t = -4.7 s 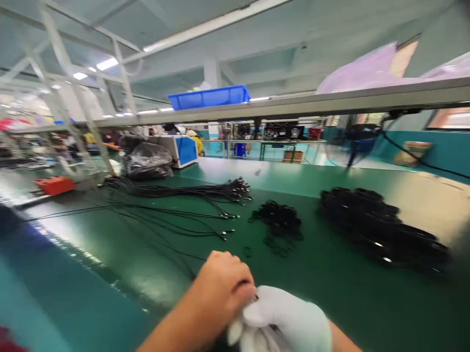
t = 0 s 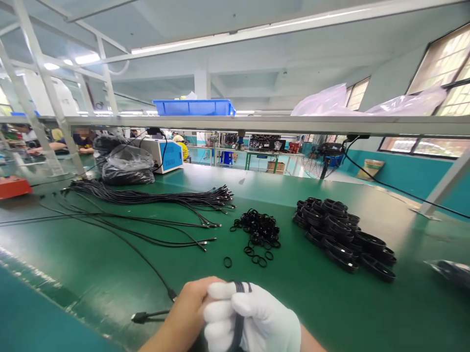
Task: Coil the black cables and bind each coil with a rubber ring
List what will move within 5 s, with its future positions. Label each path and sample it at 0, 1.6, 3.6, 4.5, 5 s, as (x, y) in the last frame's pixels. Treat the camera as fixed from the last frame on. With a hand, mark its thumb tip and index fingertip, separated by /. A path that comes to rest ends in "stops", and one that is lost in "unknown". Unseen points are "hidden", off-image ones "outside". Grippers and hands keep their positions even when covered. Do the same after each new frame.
black cable: (239, 311) (241, 314) (235, 321) (233, 307) (230, 313)
left hand: (219, 295)/(227, 303) (231, 306)/(229, 298) (222, 304)/(243, 309) (222, 295)/(232, 288) (219, 299)/(235, 300)

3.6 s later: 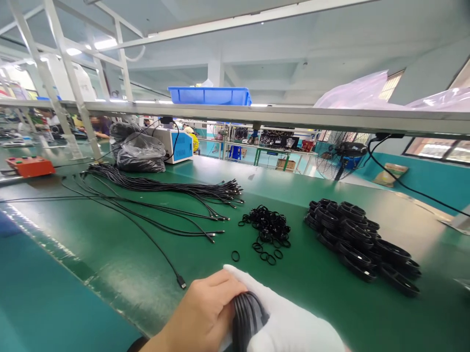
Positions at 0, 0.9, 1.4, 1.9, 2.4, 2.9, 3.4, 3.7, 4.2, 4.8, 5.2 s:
black cable: (248, 317) (245, 302) (240, 307) (246, 294) (243, 299) (250, 288) (256, 282) (257, 269) (249, 276) (242, 287) (248, 279)
black rubber ring: (235, 256) (235, 256) (235, 256) (235, 256) (235, 256) (235, 256) (233, 256) (238, 280) (238, 281) (246, 303) (238, 281)
left hand: (234, 298)/(256, 305) (233, 288)/(244, 282) (229, 292)/(246, 295) (233, 287)/(245, 274) (231, 279)/(244, 283) (221, 264)/(224, 269) (231, 259)/(229, 264) (242, 272)/(234, 283) (228, 288)/(226, 292) (237, 310)/(249, 280) (230, 284)/(232, 296)

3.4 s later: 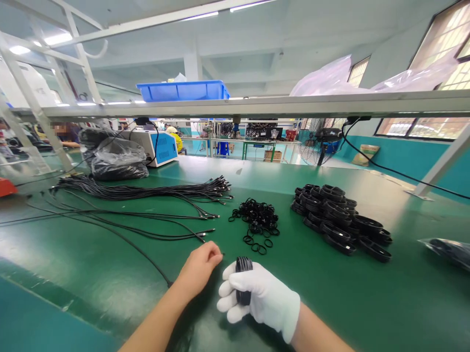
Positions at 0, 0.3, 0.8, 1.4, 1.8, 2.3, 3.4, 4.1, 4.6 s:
black cable: (244, 277) (246, 264) (237, 272) (233, 283) (237, 275) (250, 282) (237, 288) (230, 283) (228, 279)
black rubber ring: (222, 254) (227, 279) (228, 279) (235, 301) (227, 279) (238, 301) (236, 285) hidden hidden
left hand: (221, 257)/(219, 263) (230, 270)/(224, 282) (218, 288)/(216, 293) (227, 309)/(237, 276) (219, 284)/(222, 295) (227, 304)/(239, 319) (234, 267)/(242, 260) (233, 257)/(227, 263) (231, 277)/(224, 284)
right hand: (231, 281)/(228, 277) (232, 278)/(232, 264) (235, 283)/(237, 273) (224, 317)/(229, 260) (228, 306)/(220, 279) (243, 323)/(230, 279) (243, 271)/(214, 289) (223, 296)/(218, 275) (225, 311)/(219, 275)

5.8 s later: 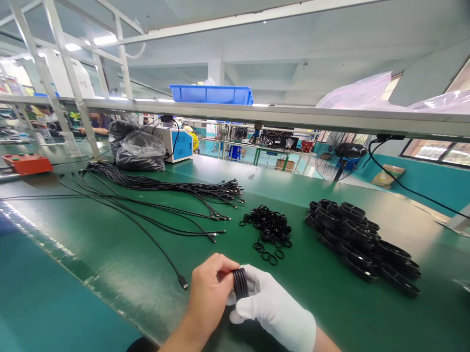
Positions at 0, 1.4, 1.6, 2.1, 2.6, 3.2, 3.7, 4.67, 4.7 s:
black cable: (240, 285) (239, 279) (237, 279) (243, 275) (246, 275) (245, 273) (240, 280) stops
left hand: (228, 274)/(240, 274) (226, 262)/(233, 262) (231, 260)/(235, 262) (240, 282)/(242, 283) (238, 287)/(229, 297) (228, 270)/(235, 260) (229, 262)/(240, 255) (233, 271)/(233, 270) (236, 275)/(236, 274)
right hand: (235, 321)/(228, 280) (249, 285)/(232, 271) (242, 296)/(227, 266) (240, 301)/(233, 261) (239, 292)/(237, 268) (243, 301)/(235, 275) (250, 263)/(232, 270) (245, 285)/(230, 270) (245, 286)/(229, 270)

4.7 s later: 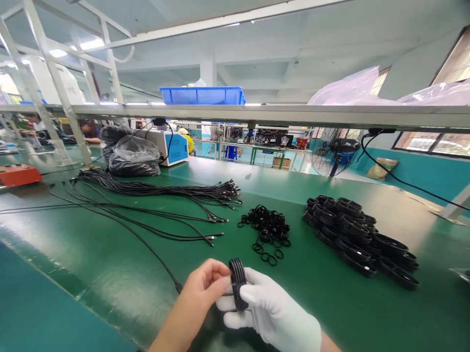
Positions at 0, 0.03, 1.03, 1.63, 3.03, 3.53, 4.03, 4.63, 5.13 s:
black cable: (239, 285) (239, 285) (239, 285) (228, 299) (238, 296) (242, 296) (239, 298) (244, 296) (237, 279)
black rubber ring: (239, 285) (239, 285) hidden hidden (240, 294) (242, 293) (240, 295) (242, 295) (236, 279)
left hand: (232, 276)/(231, 275) (234, 281)/(234, 280) (224, 281)/(230, 274) (227, 277)/(238, 276) (216, 269)/(220, 256) (223, 276)/(228, 275) (224, 278)/(230, 280) (229, 291)/(233, 275) (230, 294)/(233, 275)
right hand: (243, 291)/(228, 276) (243, 292)/(227, 275) (233, 323)/(229, 280) (242, 310)/(241, 297) (248, 309)/(237, 275) (248, 311)/(241, 278) (245, 305)/(239, 294) (262, 275)/(251, 273) (255, 307)/(247, 261)

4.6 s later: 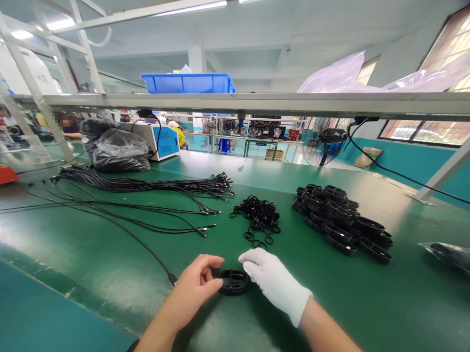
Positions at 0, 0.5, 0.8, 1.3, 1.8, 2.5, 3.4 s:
black cable: (234, 282) (227, 267) (229, 263) (220, 273) (220, 275) (216, 286) (221, 288)
black rubber ring: (232, 281) (226, 267) hidden hidden hidden hidden hidden
left hand: (219, 278)/(223, 263) (220, 281)/(224, 263) (227, 281)/(225, 264) (221, 272)/(215, 273) (220, 270)/(215, 277) (215, 272)/(218, 268) (213, 270)/(216, 265)
right hand: (251, 261)/(240, 260) (243, 291)/(237, 249) (227, 277)/(226, 251) (219, 298)/(215, 262) (213, 302)/(212, 277) (211, 313)/(206, 290) (222, 269)/(209, 283)

